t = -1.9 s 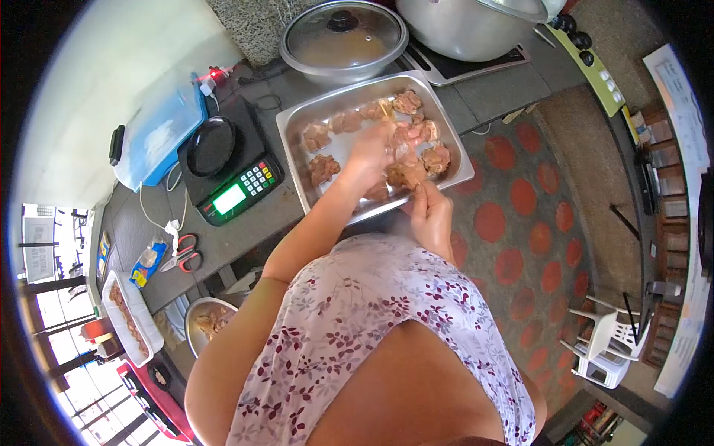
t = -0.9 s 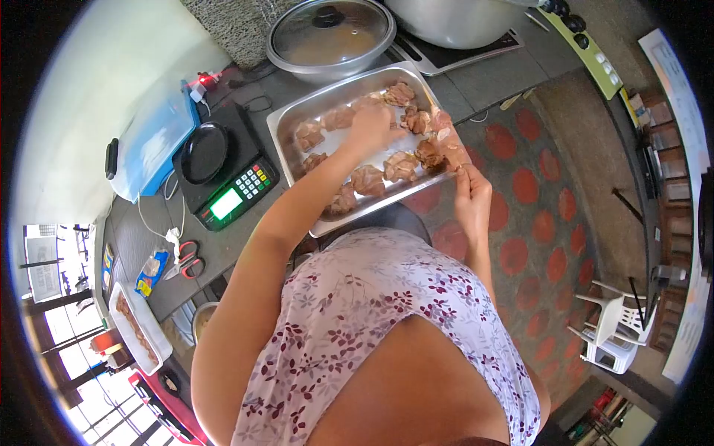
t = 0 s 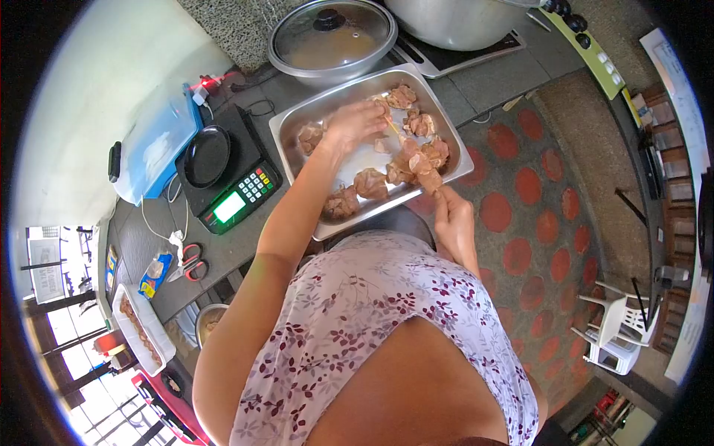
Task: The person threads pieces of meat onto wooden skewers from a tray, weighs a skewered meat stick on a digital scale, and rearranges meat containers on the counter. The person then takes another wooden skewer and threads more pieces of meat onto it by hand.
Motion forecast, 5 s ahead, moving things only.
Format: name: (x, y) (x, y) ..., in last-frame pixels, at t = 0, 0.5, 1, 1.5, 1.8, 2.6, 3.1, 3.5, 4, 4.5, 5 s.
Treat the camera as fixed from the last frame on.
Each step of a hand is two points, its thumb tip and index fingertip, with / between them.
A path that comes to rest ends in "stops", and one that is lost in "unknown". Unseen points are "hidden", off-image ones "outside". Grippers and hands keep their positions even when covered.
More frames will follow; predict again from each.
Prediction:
wooden skewer with meat: (415, 157) (414, 159) (414, 161) (415, 159) (413, 156) (411, 151) (417, 136) (440, 143) (431, 153) (426, 154) (416, 164)
left hand: (379, 105)/(380, 103) (381, 102)/(383, 102) (381, 102)/(381, 102) (387, 105)/(386, 105) (384, 100)/(386, 101) (392, 109)/(396, 108) (407, 107)/(405, 104) (376, 122)/(381, 112) stops
right hand: (441, 190)/(435, 191) (436, 194)/(432, 197) (436, 194)/(431, 194) (436, 192)/(430, 189) (433, 190)/(429, 188) (431, 184)/(426, 182) (433, 167)/(429, 172) (455, 174)/(449, 174) (449, 186)/(443, 186) (445, 188)/(437, 189) (442, 194)/(438, 198)

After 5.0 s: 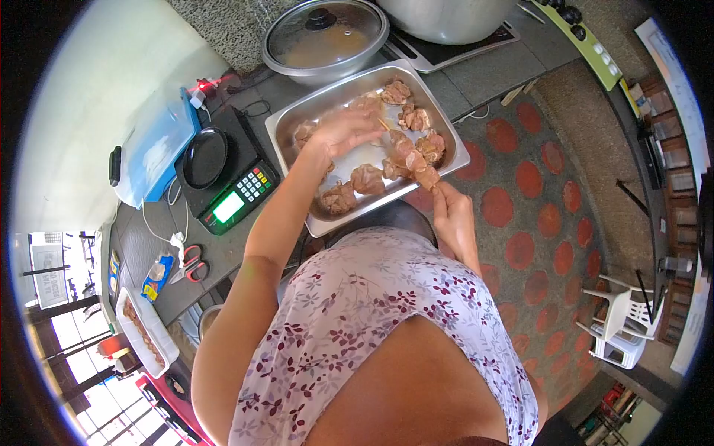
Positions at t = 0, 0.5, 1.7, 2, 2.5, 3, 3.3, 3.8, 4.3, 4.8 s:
wooden skewer with meat: (411, 157) (411, 162) (411, 158) (411, 159) (411, 161) (408, 160) (407, 158) (406, 150) (425, 143) (417, 150)
left hand: (372, 114)/(374, 108) (372, 106)/(372, 107) (372, 105)/(375, 106) (374, 105)/(374, 104) (375, 104)/(376, 102) (383, 117)/(378, 108) (373, 105)/(372, 105) (384, 105)/(379, 108) (374, 146)/(377, 136) (374, 108)/(374, 101)
right hand: (438, 187)/(434, 191) (437, 194)/(434, 197) (436, 191)/(432, 194) (436, 193)/(433, 195) (438, 194)/(434, 194) (432, 191)/(426, 192) (430, 190)/(424, 191) (425, 179)/(422, 182) (443, 179)/(438, 180) (441, 188)/(436, 190)

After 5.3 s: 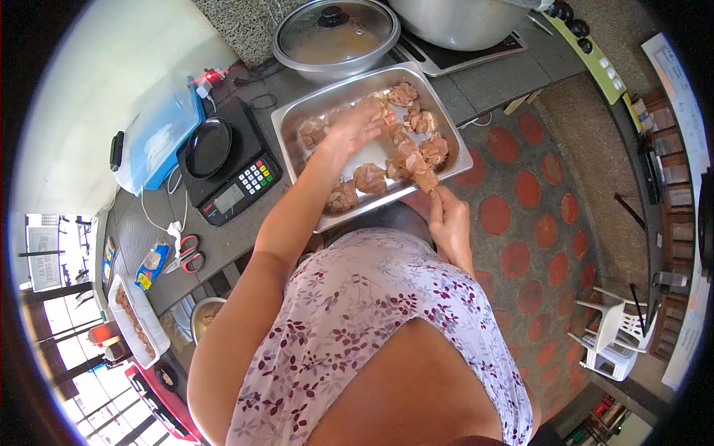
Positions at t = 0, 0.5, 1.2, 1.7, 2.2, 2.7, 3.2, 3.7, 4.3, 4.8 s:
wooden skewer with meat: (409, 153) (406, 151) (402, 148) (403, 149) (401, 149) (402, 147) (404, 142) (403, 142) (400, 143) (396, 142)
left hand: (378, 102)/(382, 101) (384, 106)/(385, 105) (372, 98)/(376, 97) (373, 99)/(378, 97) (371, 99)/(373, 99) (378, 100)/(377, 98) (365, 88)/(378, 93) (378, 97)/(381, 96) (375, 96)/(377, 94) (370, 100)/(377, 101)
right hand: (435, 191)/(430, 191) (428, 188)/(426, 190) (426, 187)/(422, 190) (427, 190)/(423, 192) (424, 191)/(422, 192) (423, 186)/(421, 187) (426, 182)/(421, 183) (421, 182)/(419, 180) (418, 180)/(416, 185) (415, 179)/(412, 180)

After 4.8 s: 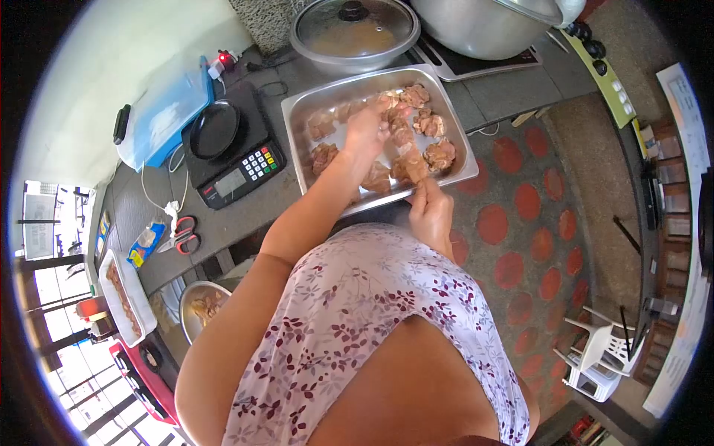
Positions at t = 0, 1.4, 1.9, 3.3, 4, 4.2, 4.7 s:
wooden skewer with meat: (405, 143) (401, 144) (393, 135) (343, 119) (392, 118) (398, 118) (407, 117)
left hand: (383, 98)/(390, 99) (387, 99)/(399, 105) (371, 75)/(383, 73) (301, 78)/(311, 73) (375, 81)/(384, 84) (382, 80)/(391, 82) (387, 74)/(396, 80)
right hand: (421, 181)/(417, 182) (417, 175)/(412, 176) (431, 134)/(432, 136) (368, 112)/(363, 111) (413, 152)/(402, 159) (416, 153)/(405, 161) (424, 151)/(422, 146)

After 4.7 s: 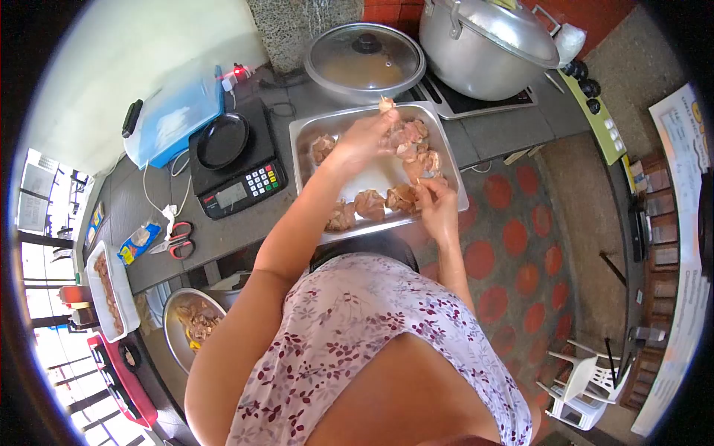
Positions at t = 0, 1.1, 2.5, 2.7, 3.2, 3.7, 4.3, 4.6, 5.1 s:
wooden skewer with meat: (407, 151) (392, 156) (368, 144) (265, 130) (212, 139) stops
left hand: (394, 110)/(400, 115) (380, 135)/(379, 126) (387, 196)/(363, 173) (360, 224)/(355, 193) (192, 306)/(182, 296) (188, 332)/(180, 326) (196, 332)/(190, 327) stops
right hand: (421, 183)/(418, 179) (411, 187)/(408, 184) (413, 155)/(409, 150) (323, 126)/(320, 122) (244, 117)/(243, 114) (260, 102)/(263, 97) (257, 109)/(260, 104) stops

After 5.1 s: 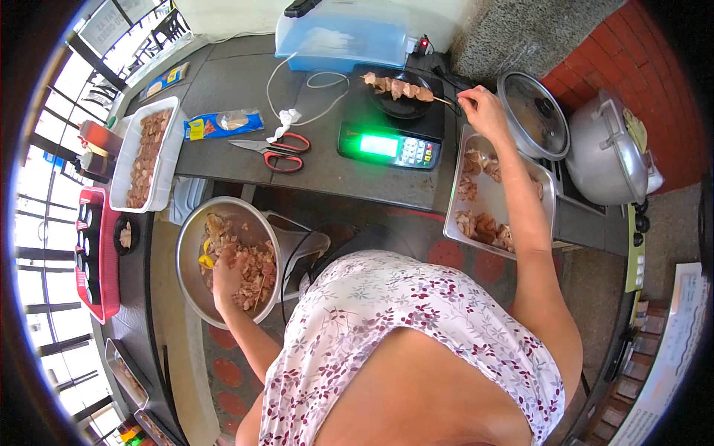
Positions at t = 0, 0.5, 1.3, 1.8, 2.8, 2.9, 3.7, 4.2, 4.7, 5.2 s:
wooden skewer with meat: (402, 88) (398, 88) (204, 74) (142, 131) (155, 126) stops
round steel bowl of marinated meat: (229, 262) (229, 262) (229, 262) (229, 262) (229, 262) (229, 262) (229, 262) (230, 265) (229, 276) (140, 271)
left hand: (243, 253)/(234, 243) (245, 258)/(236, 250) (229, 271)/(225, 269) (243, 285)/(239, 278) (210, 281)/(203, 275) (212, 274)/(207, 266) (244, 257)/(239, 248) (192, 306)/(183, 310) (190, 308)/(189, 314) (98, 330)/(104, 346)
right hand: (462, 97)/(462, 94) (440, 99)/(441, 93) (254, 63)/(250, 61) (154, 119)/(153, 119) (136, 140)/(127, 129) (144, 145)/(134, 137) (267, 250)/(260, 235) (266, 240)/(268, 222) (261, 240)/(263, 230) (150, 189)/(154, 186)

